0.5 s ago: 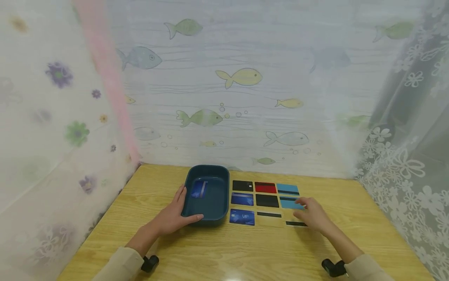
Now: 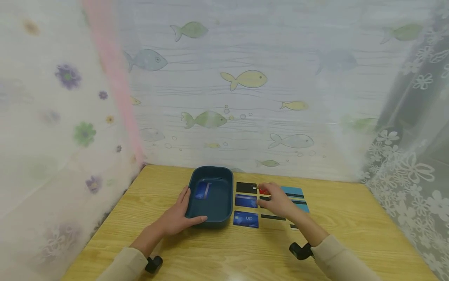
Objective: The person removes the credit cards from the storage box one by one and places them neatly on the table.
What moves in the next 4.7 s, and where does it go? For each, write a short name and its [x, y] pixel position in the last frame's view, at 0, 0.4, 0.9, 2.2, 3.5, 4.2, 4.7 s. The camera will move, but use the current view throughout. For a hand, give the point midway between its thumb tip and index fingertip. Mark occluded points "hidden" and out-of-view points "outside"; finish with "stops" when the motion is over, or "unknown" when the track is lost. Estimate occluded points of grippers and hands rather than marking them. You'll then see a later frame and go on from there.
blue credit card: [203, 190] [203, 190] [203, 190] [204, 197] [225, 194] [234, 194] [242, 200]
right hand: [254, 194] [226, 193] [206, 191] [205, 191] [227, 184] [238, 189] [249, 196]

